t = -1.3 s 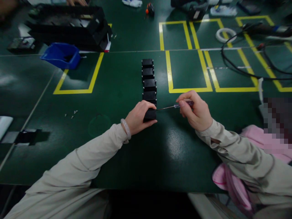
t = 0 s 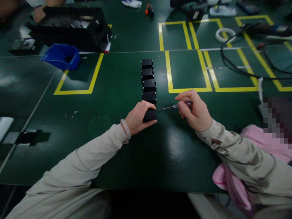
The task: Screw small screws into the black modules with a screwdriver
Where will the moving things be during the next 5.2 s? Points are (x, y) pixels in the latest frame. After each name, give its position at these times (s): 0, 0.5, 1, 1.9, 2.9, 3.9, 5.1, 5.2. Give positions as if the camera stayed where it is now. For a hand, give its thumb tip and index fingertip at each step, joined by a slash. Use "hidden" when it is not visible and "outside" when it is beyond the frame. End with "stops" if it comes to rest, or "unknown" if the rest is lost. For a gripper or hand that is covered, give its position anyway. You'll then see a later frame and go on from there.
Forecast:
right hand: (178, 103)/(177, 101) (177, 104)/(177, 103) (177, 105)/(177, 105) (178, 104)/(176, 101) (176, 105)/(177, 108) (177, 105)/(177, 104) (177, 104)/(176, 105) (178, 104)/(176, 101)

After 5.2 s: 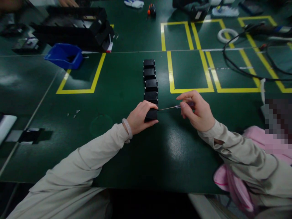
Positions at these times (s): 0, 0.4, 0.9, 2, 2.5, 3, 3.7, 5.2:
right hand: (180, 104)/(178, 101) (180, 104)/(179, 104) (180, 105)/(178, 101) (178, 106)/(179, 108) (179, 104)/(180, 104) (180, 106)/(178, 103) (178, 105)/(179, 105) (180, 105)/(178, 101)

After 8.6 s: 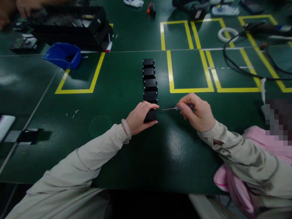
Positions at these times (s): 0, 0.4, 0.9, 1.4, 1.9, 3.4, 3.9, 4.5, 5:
small purple-handled screwdriver: (177, 108) (177, 107) (175, 106) (171, 100) stops
right hand: (178, 105)/(179, 106) (178, 105)/(180, 105) (177, 105)/(178, 106) (168, 93)/(173, 97) (169, 94)/(170, 96) (170, 96)/(168, 96) stops

